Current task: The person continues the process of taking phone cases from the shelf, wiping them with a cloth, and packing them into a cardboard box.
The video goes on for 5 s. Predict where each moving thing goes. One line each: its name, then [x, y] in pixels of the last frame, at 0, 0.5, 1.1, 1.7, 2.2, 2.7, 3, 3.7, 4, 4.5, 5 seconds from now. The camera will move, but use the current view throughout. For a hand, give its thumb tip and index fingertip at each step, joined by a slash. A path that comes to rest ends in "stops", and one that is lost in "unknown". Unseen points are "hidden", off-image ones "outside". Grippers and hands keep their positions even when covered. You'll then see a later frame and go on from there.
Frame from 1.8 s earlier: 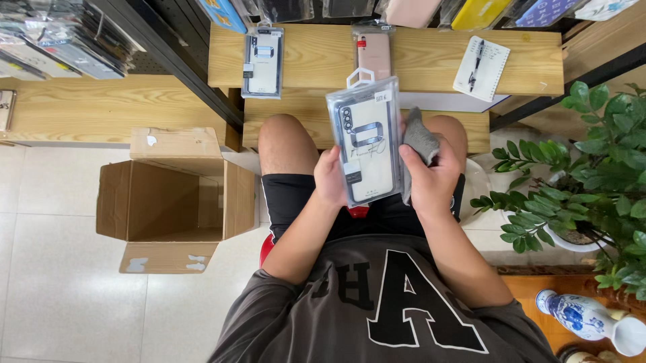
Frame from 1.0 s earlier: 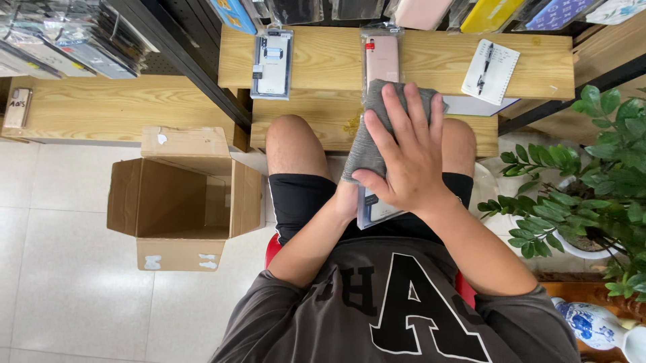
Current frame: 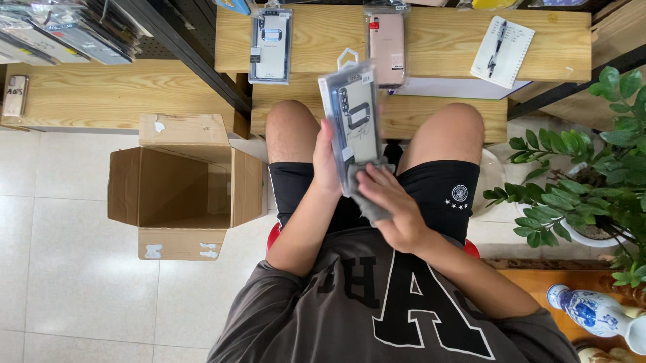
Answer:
clear phone case package with handwriting: [355, 127] [370, 138] [363, 126] [336, 123] [332, 127] [347, 159] [375, 144] [365, 190] [350, 131] [331, 126] [325, 129]
gray cloth: [370, 192] [374, 128] [370, 127] [350, 188] [415, 156] [369, 110] [370, 136] [378, 120] [359, 174] [418, 140] [353, 153]
left hand: [323, 124]/[364, 102] [355, 147]/[366, 107] [363, 146]/[360, 112] [323, 122]/[315, 88] [292, 113]/[331, 89] [324, 144]/[363, 124] [333, 132]/[368, 112] [338, 126]/[370, 117] [307, 108]/[361, 92] [288, 112]/[343, 89] [280, 123]/[320, 100]
right hand: [373, 226]/[358, 187] [364, 154]/[371, 116] [363, 157]/[369, 118] [347, 208]/[339, 184] [435, 161]/[424, 148] [345, 158]/[353, 105] [334, 182]/[326, 141] [339, 165]/[336, 120] [337, 220]/[319, 186] [453, 145]/[438, 124] [344, 185]/[339, 153]

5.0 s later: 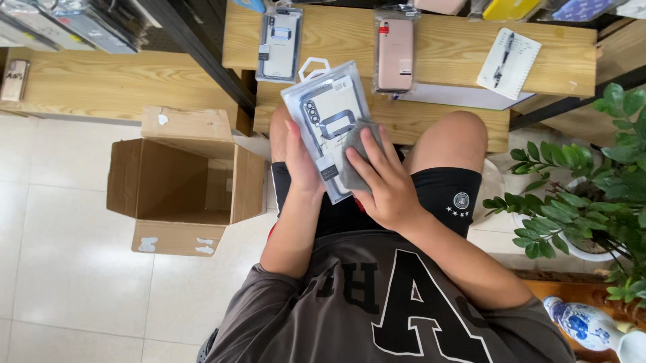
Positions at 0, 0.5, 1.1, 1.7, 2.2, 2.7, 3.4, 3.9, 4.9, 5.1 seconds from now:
clear phone case package with handwriting: [333, 131] [338, 126] [332, 122] [322, 123] [335, 115] [347, 120] [384, 148] [393, 169] [373, 145] [369, 139]
gray cloth: [360, 156] [417, 161] [384, 159] [391, 175] [361, 179] [400, 162] [451, 163] [440, 166] [430, 181] [429, 180]
left hand: [288, 122]/[329, 102] [309, 115]/[324, 101] [286, 118]/[291, 87] [270, 128]/[315, 83] [281, 125]/[328, 87] [284, 137]/[318, 80] [380, 212]/[377, 131] [410, 218]/[402, 154] [398, 168]/[385, 137] [397, 160]/[382, 128]
right hand: [350, 188]/[347, 156] [438, 163]/[425, 152] [381, 173]/[388, 140] [401, 166]/[394, 148] [351, 196]/[363, 171] [391, 177]/[413, 147] [473, 186]/[466, 141] [461, 179]/[438, 133] [439, 191]/[431, 147] [442, 196]/[436, 156]

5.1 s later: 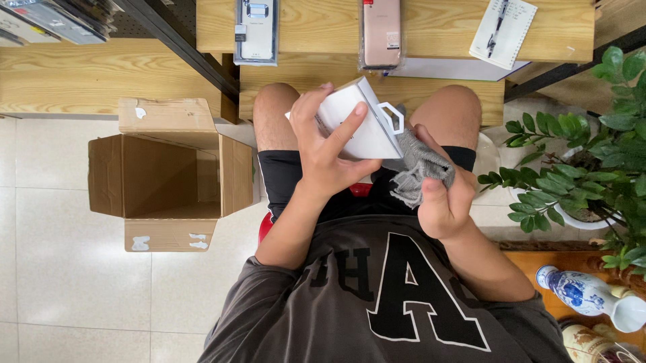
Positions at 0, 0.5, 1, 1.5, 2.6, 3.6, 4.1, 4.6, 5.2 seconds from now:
clear phone case package with handwriting: [355, 124] [366, 129] [357, 118] [347, 123] [356, 123] [360, 122] [366, 128] [374, 139] [362, 115]
gray cloth: [420, 164] [426, 143] [466, 120] [408, 133] [422, 141] [429, 142] [427, 132] [452, 127] [374, 164]
left hand: [386, 143]/[367, 112] [392, 151]/[384, 120] [387, 136]/[381, 100] [401, 147]/[377, 105] [398, 144]/[374, 105] [386, 146]/[383, 104] [400, 152]/[394, 108] [367, 132]/[381, 89] [313, 91]/[378, 74]
right hand: [433, 181]/[427, 137] [438, 155]/[429, 114] [506, 136]/[494, 93] [411, 173]/[404, 125] [434, 147]/[418, 147] [448, 138]/[432, 113] [433, 141]/[423, 111] [490, 132]/[472, 95] [352, 212]/[334, 177]

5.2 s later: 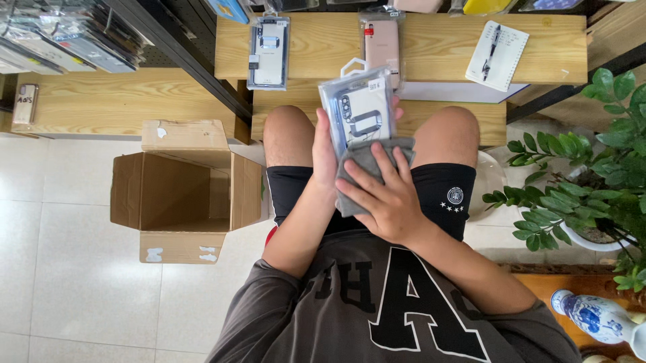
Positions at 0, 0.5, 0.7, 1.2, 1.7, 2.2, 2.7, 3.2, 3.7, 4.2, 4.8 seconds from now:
clear phone case package with handwriting: [361, 131] [341, 123] [370, 146] [337, 116] [360, 120] [367, 148] [367, 135] [346, 126] [361, 198] [365, 140] [371, 139]
gray cloth: [371, 175] [424, 154] [406, 103] [389, 178] [387, 162] [434, 138] [372, 154] [392, 195] [375, 136] [373, 153] [367, 146]
left hand: [316, 110]/[376, 94] [297, 102]/[355, 85] [332, 121]/[377, 114] [290, 102]/[330, 85] [371, 119]/[316, 84] [336, 140]/[360, 97] [323, 121]/[347, 83] [305, 91]/[359, 75] [344, 151]/[372, 136] [320, 104]/[382, 106] [303, 88]/[375, 80]
right hand: [351, 220]/[335, 187] [449, 154]/[444, 136] [399, 130]/[402, 91] [396, 178]/[390, 150] [385, 175]/[393, 151] [444, 169]/[450, 120] [342, 196]/[335, 160] [402, 197]/[393, 172] [349, 177]/[332, 148] [349, 201]/[330, 162] [346, 197]/[323, 153]

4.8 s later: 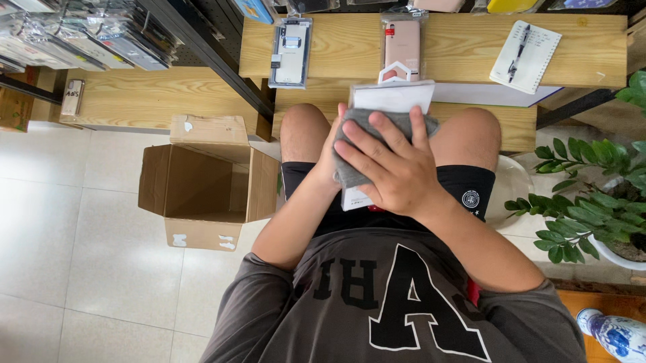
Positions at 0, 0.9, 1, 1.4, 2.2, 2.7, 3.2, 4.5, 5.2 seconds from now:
clear phone case package with handwriting: [384, 136] [362, 125] [381, 143] [356, 125] [313, 83] [358, 137] [385, 91] [401, 52] [401, 52]
clear phone case package: [291, 53] [291, 53] [291, 53] [291, 53] [291, 53] [291, 53] [291, 53] [291, 53] [276, 64]
gray cloth: [380, 143] [446, 154] [448, 126] [374, 150] [392, 159] [486, 56] [474, 69] [397, 130] [412, 135]
left hand: [318, 84]/[390, 78] [319, 104]/[357, 58] [338, 122]/[383, 79] [310, 96]/[362, 67] [246, 57]/[303, 32] [357, 121]/[332, 103] [412, 80]/[372, 53] [387, 114]/[374, 112] [269, 71]/[277, 81]
right hand: [356, 193]/[336, 149] [472, 172]/[462, 160] [448, 177]/[457, 117] [362, 188]/[360, 153] [400, 171]/[397, 146] [525, 56]/[503, 38] [505, 71]/[489, 55] [416, 129]/[412, 117] [419, 128]/[417, 120]

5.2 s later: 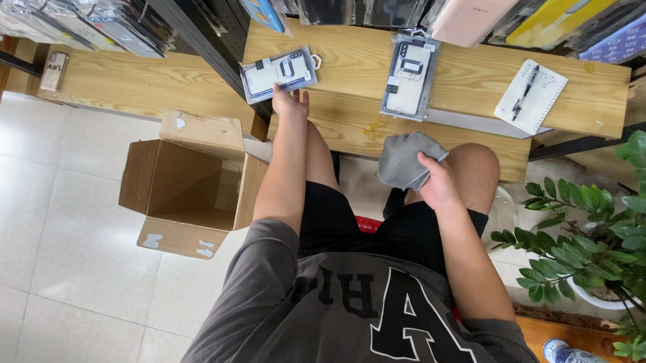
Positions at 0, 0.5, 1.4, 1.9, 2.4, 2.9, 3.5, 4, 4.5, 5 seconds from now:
clear phone case package: [279, 75] [343, 121] [403, 213] [347, 197] [371, 191] [369, 241] [364, 176] [340, 160] [351, 193] [339, 165]
gray cloth: [410, 160] [383, 186] [453, 175] [443, 174] [440, 176] [394, 164] [369, 196] [350, 224] [369, 174] [346, 208]
left hand: [269, 78]/[276, 88] [334, 149]/[331, 137] [362, 175]/[425, 184] [318, 175]/[392, 149] [362, 185]/[386, 142] [387, 188]/[404, 154] [357, 180]/[384, 151] [325, 151]/[334, 115] [363, 179]/[367, 136] [339, 156]/[336, 115]
right hand: [417, 155]/[416, 146] [392, 184]/[385, 170] [433, 176]/[437, 173] [474, 172]/[468, 164] [459, 179]/[458, 171] [391, 252]/[378, 175] [355, 213]/[380, 168] [355, 229]/[358, 197] [372, 189]/[374, 152] [342, 227]/[339, 199]

